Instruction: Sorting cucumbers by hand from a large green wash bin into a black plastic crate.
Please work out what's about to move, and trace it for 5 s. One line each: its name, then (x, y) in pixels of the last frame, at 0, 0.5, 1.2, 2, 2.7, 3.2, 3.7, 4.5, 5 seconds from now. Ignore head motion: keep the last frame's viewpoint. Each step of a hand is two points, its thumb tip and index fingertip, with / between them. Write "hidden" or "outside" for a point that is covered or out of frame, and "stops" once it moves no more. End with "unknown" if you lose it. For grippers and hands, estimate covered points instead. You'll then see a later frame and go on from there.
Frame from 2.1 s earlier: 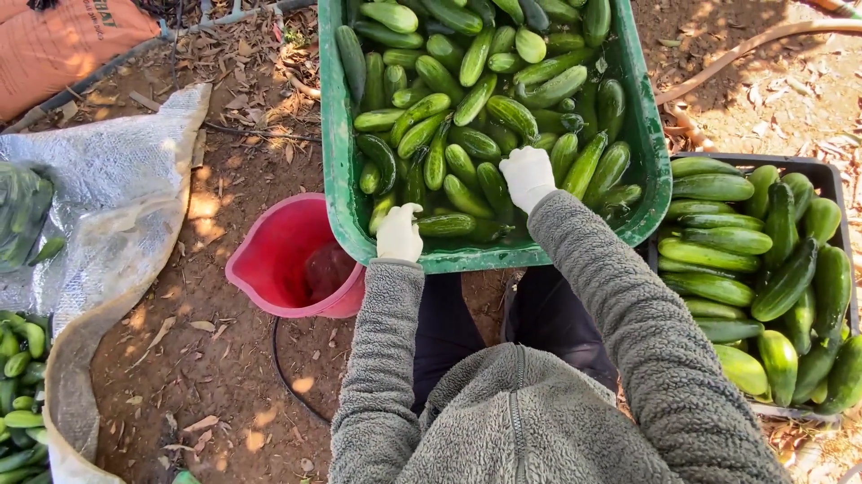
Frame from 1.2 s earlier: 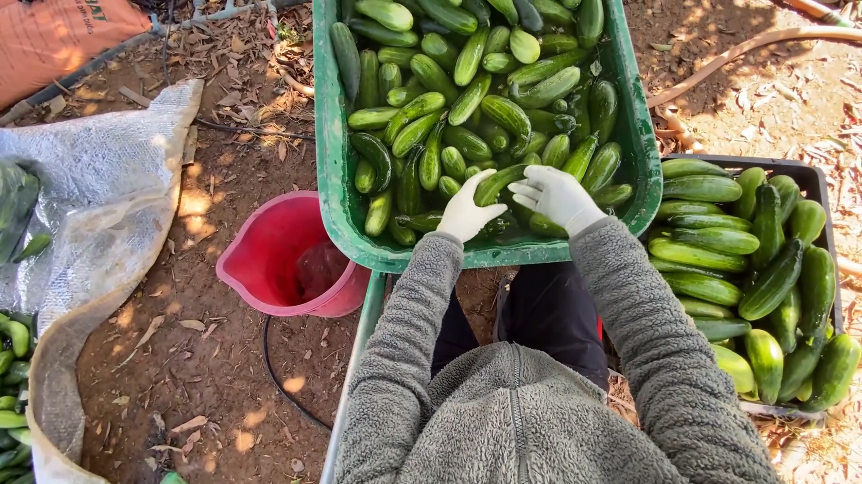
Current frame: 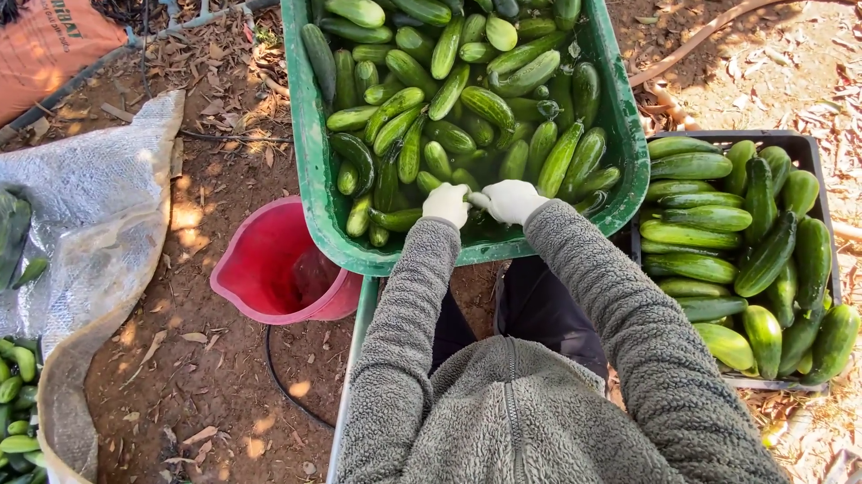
short green cucumber: (475, 204) (473, 205) (475, 201) (726, 218) (802, 338) (801, 345) stops
large green cucumber: (834, 343) (834, 343) (834, 343) (834, 343) (834, 343) outside (704, 297) (452, 226) hidden
left hand: (466, 204)/(469, 196) (455, 215)/(472, 193) (468, 212)/(478, 184) (485, 226)/(491, 202) (490, 227)/(494, 199) (476, 217)/(487, 199) (479, 219)/(490, 200) (385, 215)/(389, 192) (369, 200)/(369, 190)
right hand: (475, 198)/(486, 206) (477, 211)/(485, 203) (483, 197)/(484, 195) (725, 243)/(749, 221) (799, 360)/(824, 351) outside outside (474, 221)/(472, 211) (411, 205)/(408, 198)

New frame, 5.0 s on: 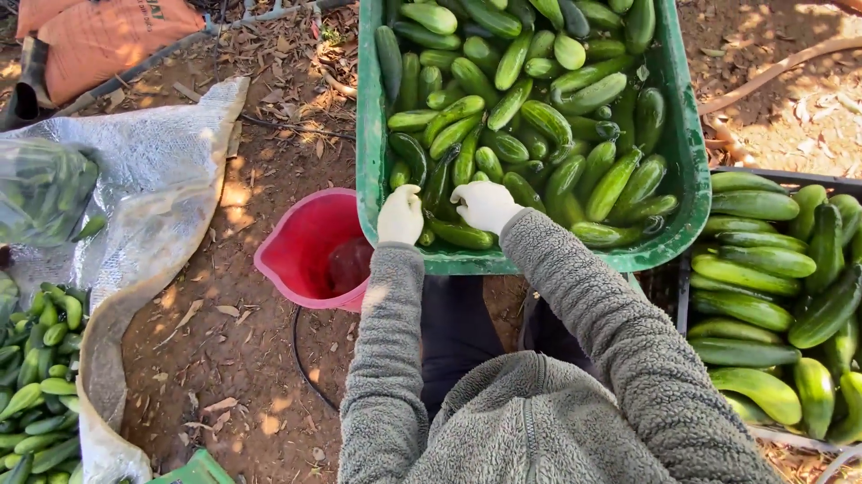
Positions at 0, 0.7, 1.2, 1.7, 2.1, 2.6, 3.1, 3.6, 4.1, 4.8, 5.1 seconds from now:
dark green cucumber: hidden (476, 203) (485, 192) (494, 210) (500, 209) (505, 207) (538, 187) outside outside outside outside
left hand: (416, 199)/(417, 189) (460, 208)/(442, 192) (473, 222)/(478, 184) (490, 219)/(486, 198) (495, 208)/(486, 196) (491, 225)/(496, 193) (523, 205)/(537, 153) (504, 230)/(502, 196) (505, 228)/(502, 200) (505, 227)/(503, 199) (498, 226)/(501, 201)
right hand: (457, 208)/(454, 200) (489, 200)/(487, 189) (472, 196)/(489, 152) (515, 200)/(522, 209) (517, 205)/(519, 211) (529, 215)/(526, 202) (547, 202)/(547, 172) outside outside outside outside

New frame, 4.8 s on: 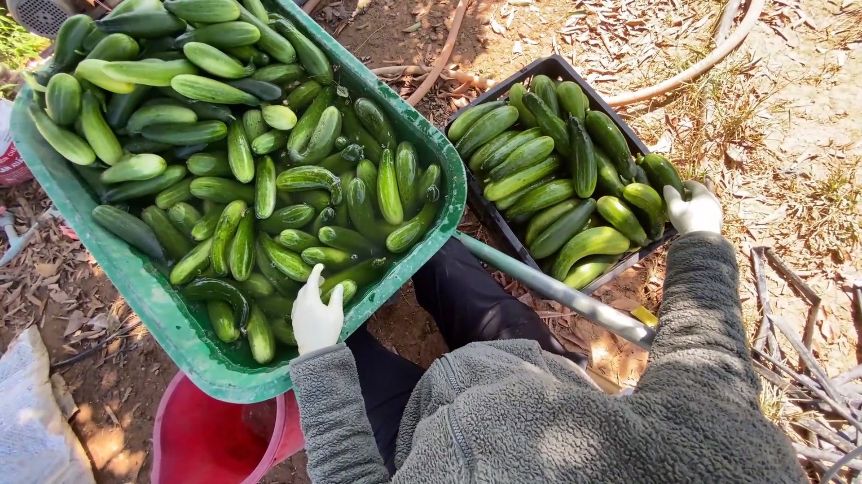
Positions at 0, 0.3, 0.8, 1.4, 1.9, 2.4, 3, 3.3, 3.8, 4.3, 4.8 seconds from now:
plump green cucumber: hidden hidden hidden hidden hidden (319, 276) (318, 270) (322, 264) (317, 259) (369, 176) (611, 112)
left hand: (338, 286)/(320, 265) (336, 288)/(323, 266) (329, 293)/(330, 275) (263, 309)/(250, 295) (264, 291)/(253, 291) (320, 261)/(271, 255) (322, 291)/(314, 253) (330, 275)/(313, 255) (327, 268)/(308, 248) (330, 260)/(307, 228) (320, 300)/(291, 274)
right hand: (667, 189)/(684, 183) (662, 163)/(676, 152) (367, 261)/(364, 254) (381, 262)/(364, 252) (319, 267)/(321, 255) (330, 278)/(329, 268) (331, 280)/(301, 243) (341, 262)/(335, 244) (327, 256)/(342, 248) (393, 171)/(392, 170) (616, 127)/(624, 120)

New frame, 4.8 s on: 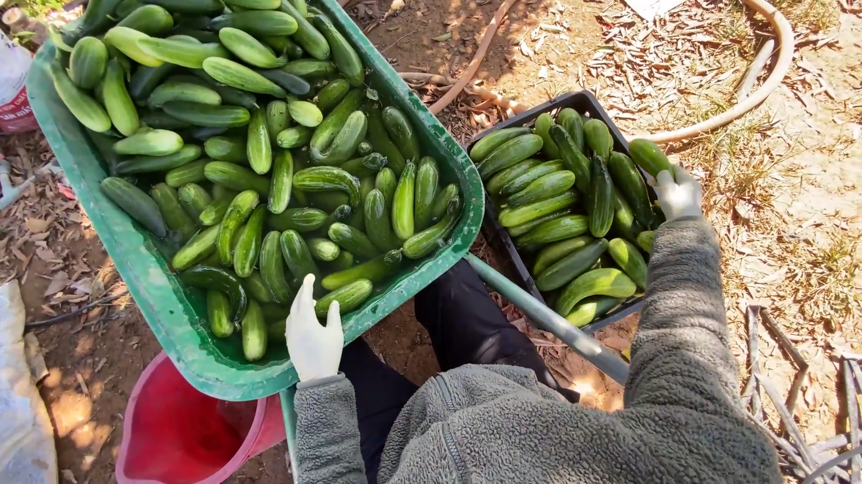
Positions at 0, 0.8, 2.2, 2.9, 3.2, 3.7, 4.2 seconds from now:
plump green cucumber: (651, 159) (633, 146) (627, 157) stops
striped green cucumber: (326, 180) (326, 180) (320, 180) (313, 219) (310, 228) (331, 250) (330, 249)
left hand: (333, 304)/(308, 274) (332, 301)/(310, 273) (342, 300)/(327, 282) (302, 285)/(279, 260) (315, 251)/(275, 212) (332, 270)/(316, 233) (336, 261)/(312, 236)
right hand: (649, 172)/(656, 165) (643, 171)/(649, 155) (336, 197)/(331, 166) (334, 229)/(313, 198) (323, 231)/(305, 203) (341, 254)/(336, 233) (350, 248)/(357, 234)

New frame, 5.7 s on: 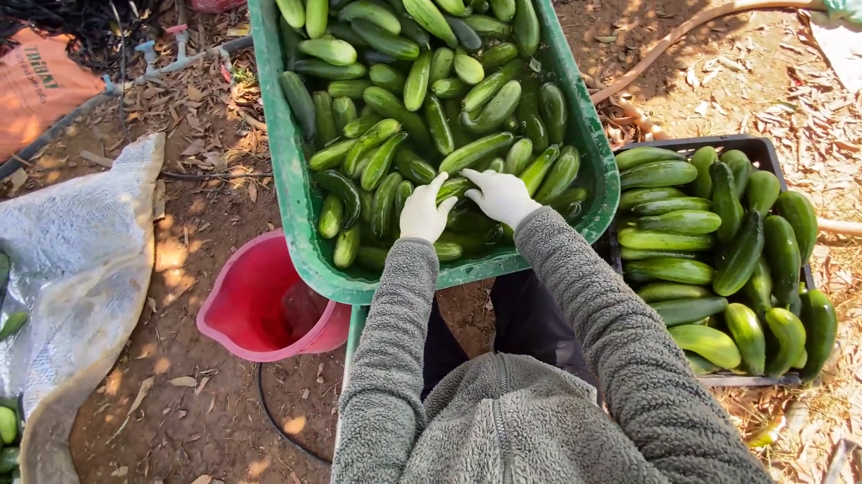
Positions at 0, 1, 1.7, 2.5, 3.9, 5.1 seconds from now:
striped green cucumber: (455, 190) (454, 204) (432, 214) (423, 219) (427, 217) (435, 209)
left hand: (456, 199)/(447, 174) (447, 222)/(449, 187) (424, 229)/(414, 202) (420, 225)/(410, 205) (421, 231)/(412, 206) (423, 236)/(412, 207)
right hand: (467, 189)/(462, 171) (469, 184)/(476, 195) (459, 205)/(455, 191) (464, 220)/(429, 201) (462, 203)/(456, 187) (457, 205)/(457, 194)

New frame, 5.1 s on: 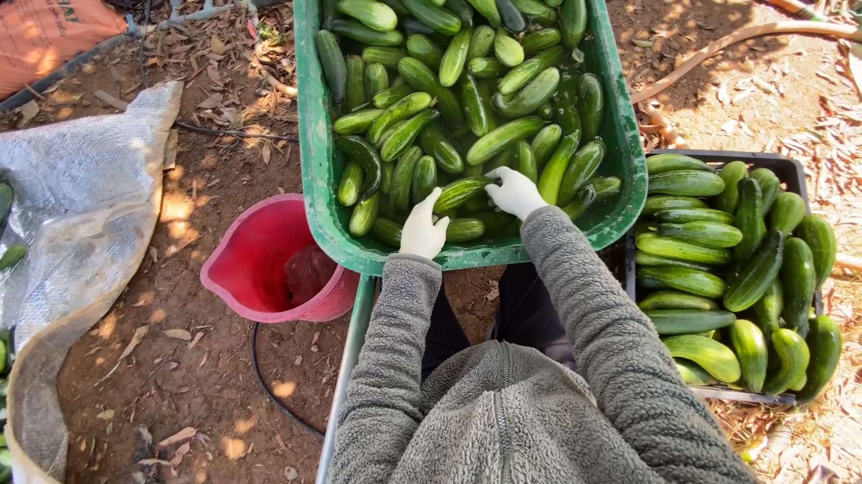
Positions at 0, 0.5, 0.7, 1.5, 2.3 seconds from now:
striped green cucumber: (461, 192) (465, 198) (473, 196) (812, 186) (807, 179)
left hand: (446, 219)/(438, 187) (449, 221)/(441, 192) (454, 222)/(448, 190) (461, 224)/(454, 202) (461, 223)/(456, 202)
right hand: (483, 192)/(484, 181) (482, 195)/(482, 188) (486, 188)/(489, 181) (806, 197)/(848, 185) (810, 196)/(859, 186)

